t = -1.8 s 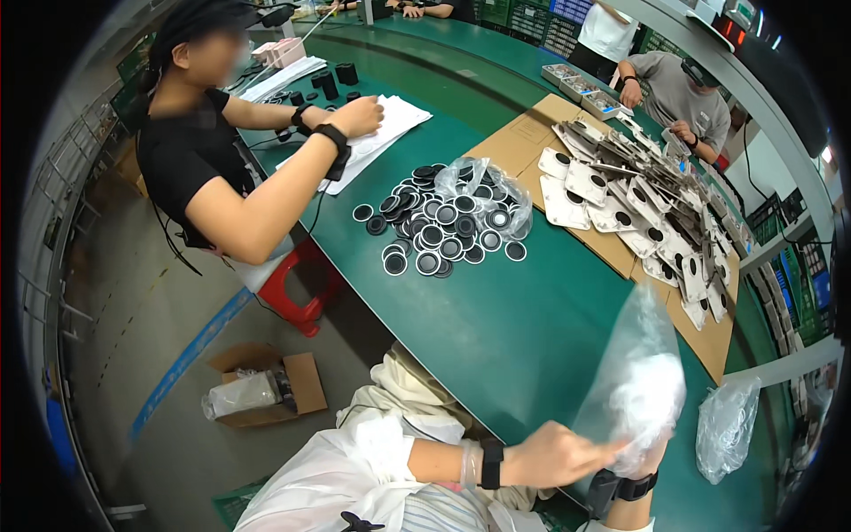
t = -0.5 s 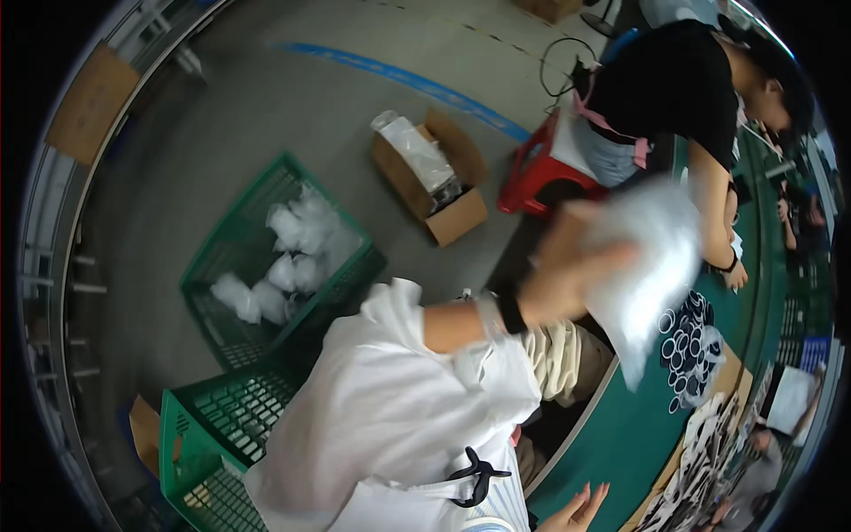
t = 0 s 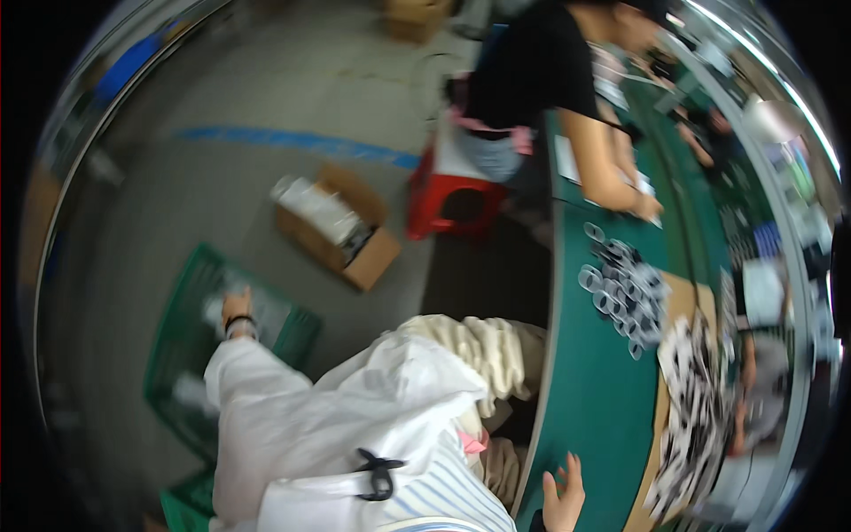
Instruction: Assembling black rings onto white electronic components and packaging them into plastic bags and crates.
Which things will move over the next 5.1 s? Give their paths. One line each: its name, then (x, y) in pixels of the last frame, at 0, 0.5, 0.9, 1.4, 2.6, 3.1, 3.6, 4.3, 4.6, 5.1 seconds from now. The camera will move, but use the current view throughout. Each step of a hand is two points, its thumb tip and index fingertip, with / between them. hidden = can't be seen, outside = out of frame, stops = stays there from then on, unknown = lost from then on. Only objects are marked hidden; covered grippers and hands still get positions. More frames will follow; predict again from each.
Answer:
left hand: (254, 289)/(227, 286) (612, 209)/(642, 185) unknown
right hand: (562, 474)/(581, 457) (607, 525)/(654, 514) unknown

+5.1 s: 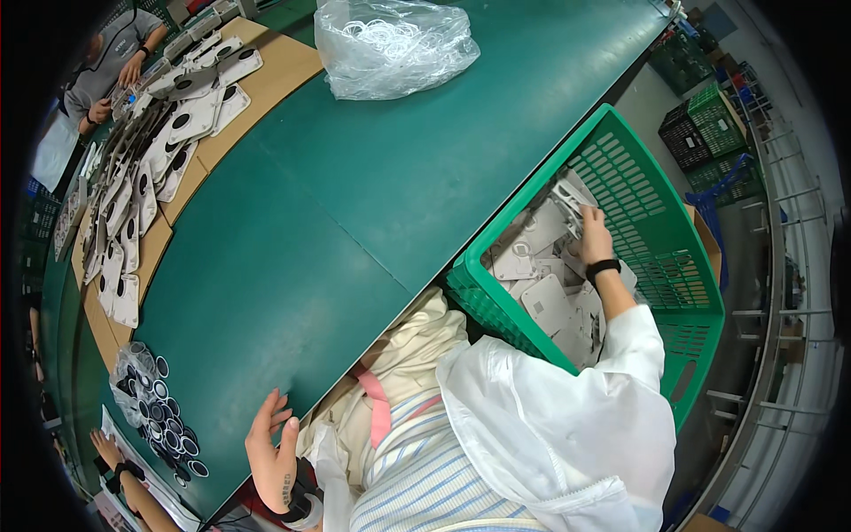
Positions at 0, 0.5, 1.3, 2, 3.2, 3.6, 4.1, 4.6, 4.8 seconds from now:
stack of white plastic plates: (574, 206) (686, 192) (249, 258) (257, 220) (297, 148) (315, 120) (263, 301) (312, 327) (318, 327)
white plastic plate: hidden hidden hidden (203, 321) (173, 328) stops
white plastic plate: hidden hidden hidden hidden (190, 226) (207, 218) (204, 234) stops
white plastic plate: hidden hidden hidden hidden hidden (280, 154) (266, 167) stops
white plastic plate: hidden hidden hidden hidden hidden hidden hidden (278, 306) (255, 320)
left hand: (289, 421)/(274, 391) (293, 416)/(281, 385) (205, 292)/(213, 279) (179, 316)/(170, 301) (221, 233)/(175, 216) (242, 228)/(216, 222) (200, 324)/(219, 296) (222, 405)/(197, 388) (273, 379)/(240, 352)
right hand: (582, 239)/(583, 208) (694, 237)/(715, 203) (272, 234)/(266, 204) (267, 201)/(275, 175) (304, 130)/(299, 125) (328, 103)/(309, 113) (304, 292)/(269, 263) (303, 308)/(274, 260) (302, 311)/(275, 269)

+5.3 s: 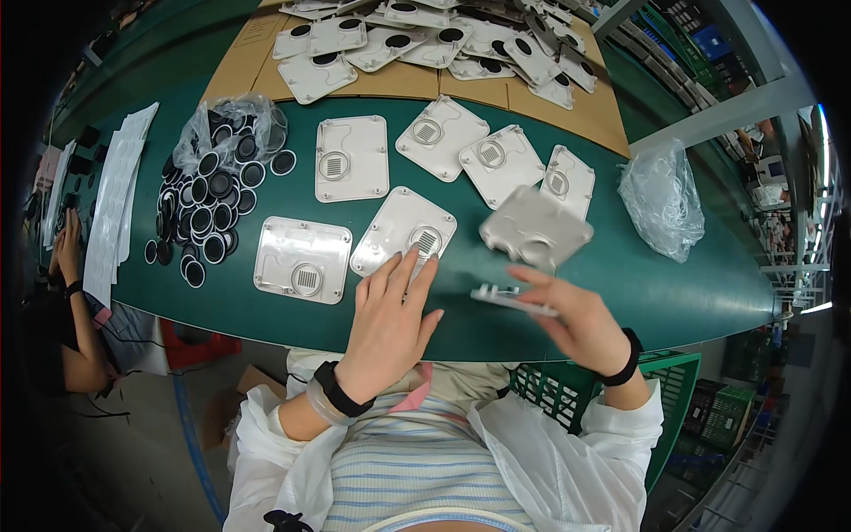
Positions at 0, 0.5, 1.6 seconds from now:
white plastic plate: (536, 229) (508, 193) (493, 228)
white plastic plate: (515, 301) (602, 258) (559, 285)
left hand: (433, 316)/(433, 267) (436, 301)/(454, 244) (393, 254)/(383, 193)
right hand: (538, 317)/(530, 289) (630, 261)/(623, 252) (494, 218)/(494, 186)

